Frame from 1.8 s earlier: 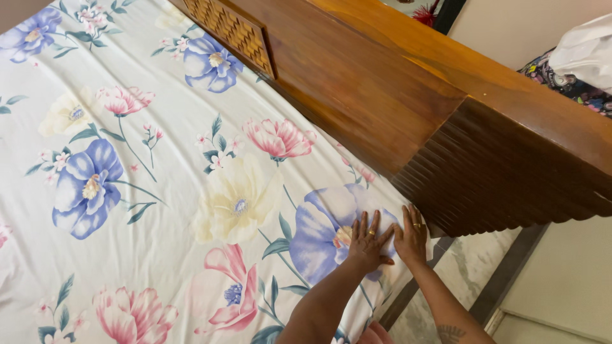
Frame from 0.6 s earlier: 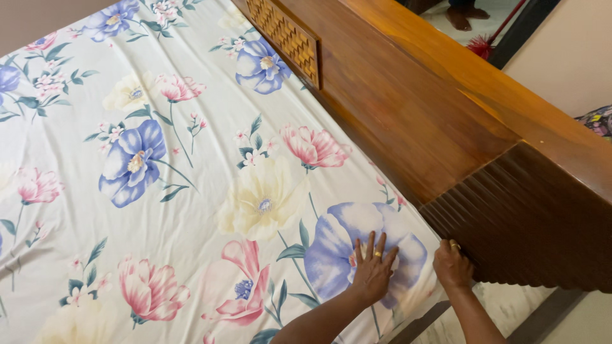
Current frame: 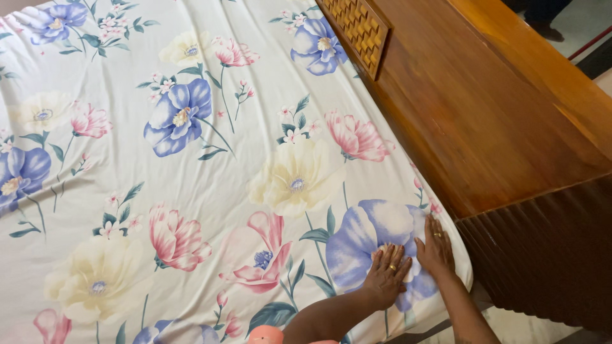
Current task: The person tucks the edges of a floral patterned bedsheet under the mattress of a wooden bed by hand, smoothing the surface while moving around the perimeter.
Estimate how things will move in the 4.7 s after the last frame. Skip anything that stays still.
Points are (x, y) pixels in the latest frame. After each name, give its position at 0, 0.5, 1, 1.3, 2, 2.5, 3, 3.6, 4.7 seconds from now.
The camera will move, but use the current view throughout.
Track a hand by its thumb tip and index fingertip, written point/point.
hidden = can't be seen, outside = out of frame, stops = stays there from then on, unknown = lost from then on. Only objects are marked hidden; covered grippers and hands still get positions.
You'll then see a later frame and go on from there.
floral patterned bedsheet: (196, 172) (197, 170) (183, 180) (176, 192) (141, 215) (132, 225) (122, 232) (129, 259) (160, 199)
left hand: (405, 289)/(410, 258) (405, 293)/(416, 259) (395, 315)/(406, 282) (376, 340)/(387, 308) outside/(328, 323) outside/(292, 326) outside/(245, 338) outside outside
right hand: (417, 240)/(429, 217) (412, 231)/(436, 201) (426, 248)/(455, 230) (423, 260)/(453, 243) (342, 332)/(340, 302) outside/(296, 317) outside/(272, 327) outside outside/(248, 332)

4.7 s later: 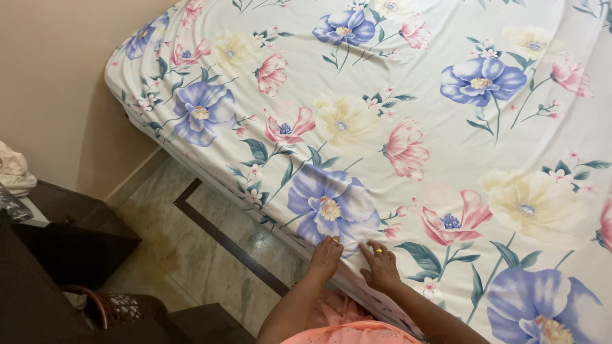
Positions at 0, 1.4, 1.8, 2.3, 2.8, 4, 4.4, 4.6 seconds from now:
floral patterned bedsheet: (411, 119) (373, 121) (372, 123) (365, 117) (370, 109) (352, 104) (343, 105) (338, 105)
left hand: (336, 254)/(338, 252) (320, 240)/(321, 241) (310, 232)/(312, 232) (303, 229)/(307, 227) (298, 219)/(302, 216) (284, 207)/(289, 200) stops
right hand: (364, 272)/(361, 244) (343, 251)/(334, 221) (346, 244)/(341, 209) (345, 252)/(329, 222) (329, 237)/(320, 213) (307, 212)/(305, 198) (302, 209)/(300, 206) (295, 217)/(295, 211)

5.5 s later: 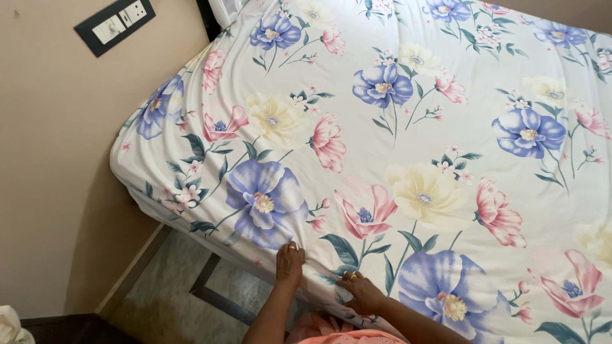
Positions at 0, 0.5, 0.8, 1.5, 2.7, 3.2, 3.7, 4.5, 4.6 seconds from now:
floral patterned bedsheet: (387, 162) (392, 164) (388, 161) (372, 155) (379, 159) (393, 155) (388, 150) (367, 125) (364, 122)
left hand: (303, 259)/(301, 255) (297, 256)/(291, 251) (285, 254)/(278, 245) (278, 253)/(270, 233) (324, 266)/(315, 230) (340, 258)/(339, 223) (337, 248)/(335, 216) (293, 225)/(283, 201) (283, 220)/(273, 198)
right hand: (349, 305)/(337, 282) (350, 302)/(332, 276) (346, 303)/(329, 276) (325, 280)/(320, 250) (357, 265)/(366, 241) (352, 261)/(358, 235) (348, 254)/(354, 225) (332, 231)/(341, 206) (330, 230)/(339, 205)

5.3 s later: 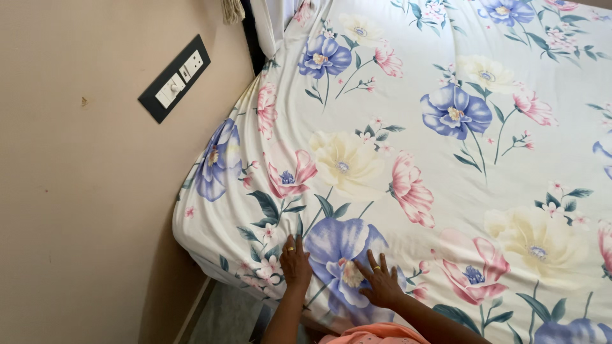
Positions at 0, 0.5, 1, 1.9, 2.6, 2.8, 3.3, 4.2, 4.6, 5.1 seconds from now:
floral patterned bedsheet: (421, 167) (421, 175) (429, 173) (407, 159) (376, 155) (363, 154) (357, 143) (338, 131) (330, 114) (319, 105)
left hand: (307, 254)/(298, 236) (294, 256)/(294, 244) (326, 267)/(310, 240) (338, 271)/(334, 243) (304, 253)/(287, 226) (278, 238)/(263, 218) (262, 224)/(260, 220) (254, 206)/(252, 193) (242, 187)/(231, 169) (251, 166)/(242, 150)
right hand: (362, 294)/(356, 261) (362, 292)/(356, 259) (366, 285)/(367, 251) (369, 280)/(359, 250) (342, 262)/(343, 232) (323, 255)/(329, 224) (307, 250)/(302, 216) (283, 209)/(286, 183) (277, 189)/(280, 167) (264, 182)/(259, 166)

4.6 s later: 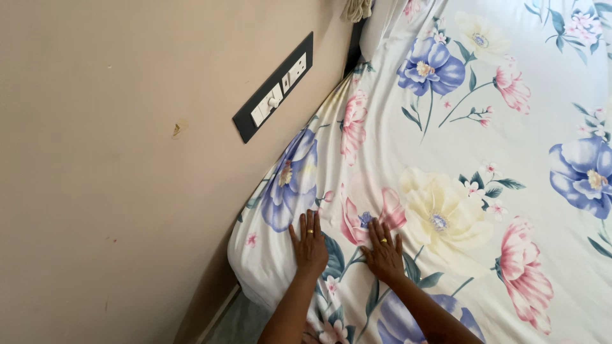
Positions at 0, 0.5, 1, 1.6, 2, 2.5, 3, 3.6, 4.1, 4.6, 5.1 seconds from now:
floral patterned bedsheet: (454, 182) (445, 170) (425, 148) (402, 136) (400, 129) (394, 130) (379, 127) (360, 124) (366, 139) (340, 146) (333, 164)
left hand: (323, 238)/(315, 215) (339, 217)/(332, 195) (323, 197)/(318, 176) (319, 190)/(314, 170) (327, 147)/(323, 129) (302, 130)/(301, 133) (301, 121)/(292, 114) (283, 155)/(271, 144) (281, 157)/(275, 149) (249, 188)/(240, 177) (245, 182)/(240, 172)
right hand: (362, 248)/(369, 222) (350, 240)/(348, 219) (340, 198)/(336, 178) (344, 163)/(340, 144) (344, 162)/(342, 143) (338, 144)/(347, 128) (304, 131)/(295, 116) (315, 124)/(302, 115) (287, 159)/(284, 145) (284, 148)/(278, 134) (263, 171)/(268, 149)

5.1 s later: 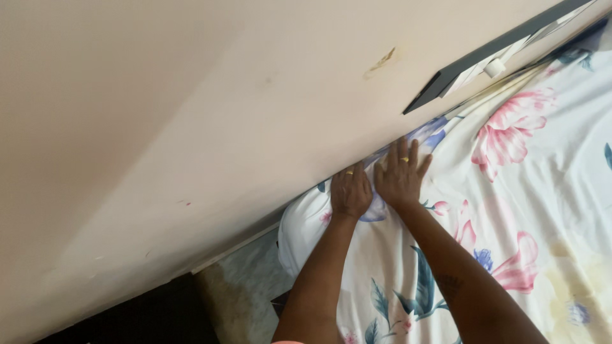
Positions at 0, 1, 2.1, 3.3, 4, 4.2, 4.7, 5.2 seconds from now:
floral patterned bedsheet: (497, 205) (527, 218) (539, 260) (579, 274) (595, 278) (607, 289) outside outside
left hand: (364, 173)/(361, 158) (321, 198)/(318, 190) (319, 242)/(316, 246) (378, 250)/(375, 234) (402, 232)/(409, 208) (383, 208)/(380, 192) (367, 208)/(368, 203) (380, 291)/(396, 275)
right hand: (382, 163)/(399, 139) (335, 217)/(342, 187) (383, 280)/(386, 279) (396, 301)/(399, 276) (408, 297)/(413, 267) (408, 298)/(414, 268) (405, 308)/(416, 276) outside

